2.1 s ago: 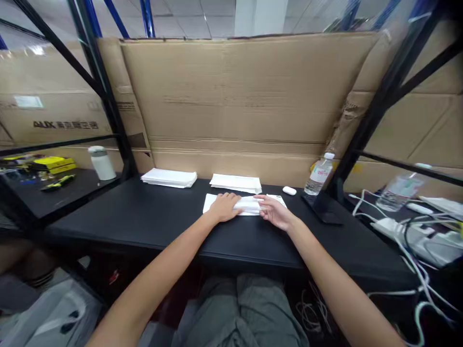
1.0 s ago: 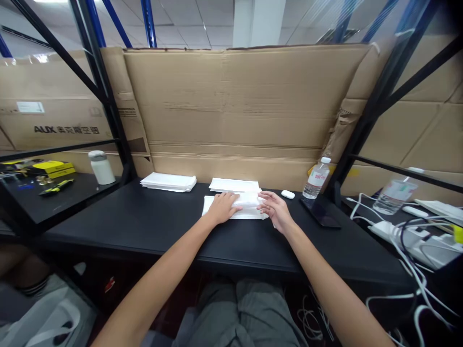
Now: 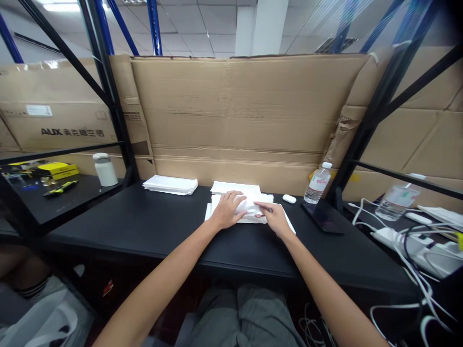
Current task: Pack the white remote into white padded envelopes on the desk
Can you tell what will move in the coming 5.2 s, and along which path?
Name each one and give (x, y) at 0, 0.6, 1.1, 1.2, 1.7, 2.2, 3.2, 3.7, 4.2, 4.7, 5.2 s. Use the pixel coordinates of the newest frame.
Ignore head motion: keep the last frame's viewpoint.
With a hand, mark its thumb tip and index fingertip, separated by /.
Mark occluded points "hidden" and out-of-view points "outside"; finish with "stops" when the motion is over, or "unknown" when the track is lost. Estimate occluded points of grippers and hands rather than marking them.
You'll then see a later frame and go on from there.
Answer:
white padded envelope: (247, 203) (242, 185) (233, 186) (234, 186) (238, 185) stops
white padded envelope: (245, 220) (245, 220) (245, 220) (245, 220) (239, 214) stops
white remote control: (288, 221) (288, 221) (288, 221) (288, 221) (288, 221) (288, 219) (289, 215) (290, 207) (289, 197) (292, 197) (295, 197)
left hand: (247, 212)/(247, 199) (242, 217)/(243, 218) (241, 218)/(242, 216) (242, 219)/(243, 216) (245, 222)/(243, 211) (242, 218)/(239, 204) (242, 220)/(240, 207) stops
right hand: (258, 207)/(254, 203) (253, 185)/(254, 178) (248, 186)/(250, 182) (247, 187)/(250, 181) (272, 198)/(272, 189) unknown

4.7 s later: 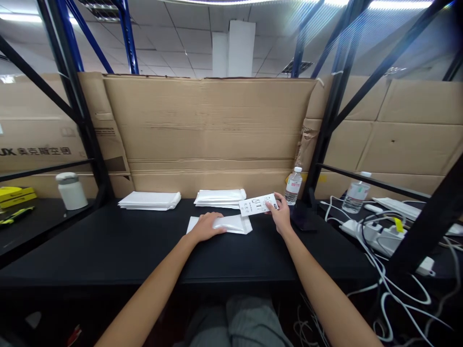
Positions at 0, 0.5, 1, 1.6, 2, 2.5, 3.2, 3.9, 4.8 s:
white remote control: (258, 204) (258, 205) (257, 205) (262, 203) (264, 193) (264, 203) (256, 214) (251, 215) (246, 221)
right hand: (267, 202)/(274, 192) (266, 202)/(272, 192) (266, 202)/(270, 191) (275, 200)/(277, 203) (272, 203)/(275, 198) (262, 207)/(262, 203) (264, 207)/(264, 208) (259, 210)/(262, 208) (258, 218)/(256, 218)

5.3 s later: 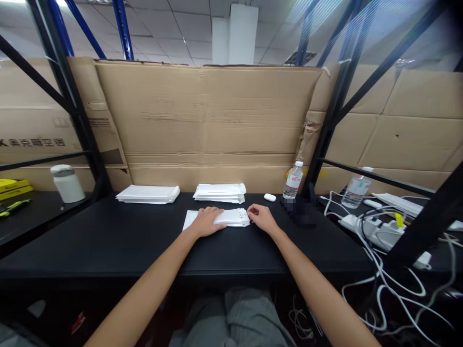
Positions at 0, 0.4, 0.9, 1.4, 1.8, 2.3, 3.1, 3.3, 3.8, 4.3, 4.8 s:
white padded envelope: (218, 218) (219, 218) (218, 218) (219, 218) (222, 215) (229, 210) (231, 206) (231, 208) (230, 210) (231, 210) (229, 207)
left hand: (226, 224)/(225, 211) (228, 224)/(227, 212) (230, 224)/(228, 212) (231, 224)/(229, 211) (232, 223)/(230, 207) (219, 208)/(217, 197) (213, 207)/(207, 198) (213, 208)/(208, 199) (214, 208)/(210, 199) (217, 210)/(214, 203) (212, 203)/(210, 202)
right hand: (250, 213)/(247, 214) (246, 214)/(240, 211) (239, 220)/(233, 207) (242, 212)/(239, 203) (240, 215)/(240, 200) (250, 210)/(251, 192) (253, 207)/(257, 190) (251, 212)/(253, 195) (252, 215)/(251, 197) (254, 214)/(255, 196) (255, 213)/(256, 194)

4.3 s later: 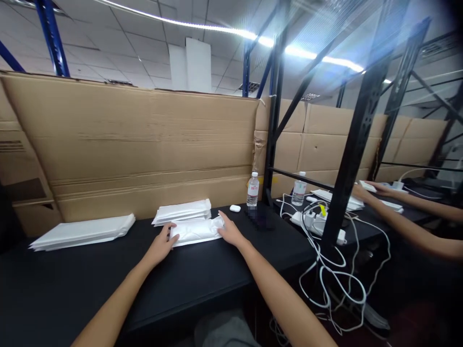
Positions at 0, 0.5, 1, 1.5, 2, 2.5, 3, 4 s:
white padded envelope: (196, 231) (194, 228) (193, 224) (192, 227) (198, 229) (191, 224) (193, 251) (175, 259)
white remote control: hidden hidden hidden hidden hidden hidden (223, 221) (219, 230)
left hand: (180, 234)/(176, 227) (173, 228)/(172, 227) (167, 227)/(165, 225) (166, 225)/(164, 224) (173, 227)/(174, 227) (164, 224)/(164, 225) (171, 229)/(173, 227) (165, 235)/(167, 237)
right hand: (220, 230)/(219, 211) (221, 229)/(220, 209) (223, 223)/(221, 214) (217, 230)/(212, 225) (216, 231)/(214, 228) (220, 220)/(221, 221) (230, 212)/(230, 213) unknown

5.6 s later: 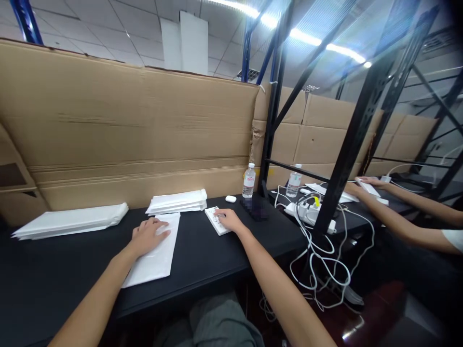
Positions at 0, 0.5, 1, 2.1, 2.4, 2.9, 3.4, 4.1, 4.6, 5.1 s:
white padded envelope: (177, 200) (177, 200) (177, 200) (174, 204) (174, 204) (175, 207) (176, 204) (186, 208) (186, 211) (188, 212)
white remote control: (217, 221) (216, 221) (210, 223) (199, 231) stops
left hand: (167, 229)/(168, 225) (158, 219)/(159, 213) (154, 221)/(157, 209) (142, 212)/(141, 210) (143, 213)/(139, 212) (147, 216)/(146, 214) (146, 211)/(143, 211) (152, 212)/(148, 213) (156, 214)/(151, 214) (158, 214)/(153, 213)
right hand: (221, 219)/(213, 214) (221, 219)/(214, 215) (222, 219)/(215, 216) (221, 219)/(214, 215) (221, 219)/(215, 215) (222, 219)/(215, 216) (221, 218)/(215, 213) (218, 214)/(215, 212) (220, 206)/(219, 202) (216, 211)/(216, 208)

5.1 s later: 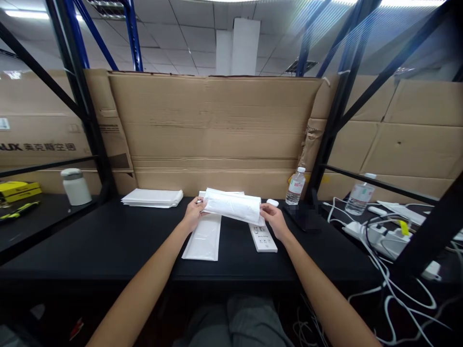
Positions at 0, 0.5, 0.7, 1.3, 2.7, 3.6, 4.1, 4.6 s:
white padded envelope: (233, 206) (235, 207) (237, 209) (237, 212) (222, 234) (202, 214) (203, 228) (203, 230)
white remote control: hidden hidden hidden hidden (255, 206) (261, 225) (263, 228) (263, 230)
left hand: (208, 203)/(203, 202) (209, 203)/(205, 202) (212, 205)/(209, 201) (214, 206)/(214, 207) (218, 222)/(226, 210) (200, 206)/(201, 203) (206, 212)/(207, 209) (200, 215)/(202, 210)
right hand: (260, 211)/(260, 208) (258, 215)/(254, 210) (256, 219)/(253, 215) (255, 223)/(253, 219) (266, 205)/(266, 201) (264, 212)/(264, 210) (263, 214)/(261, 212) (261, 215)/(260, 215)

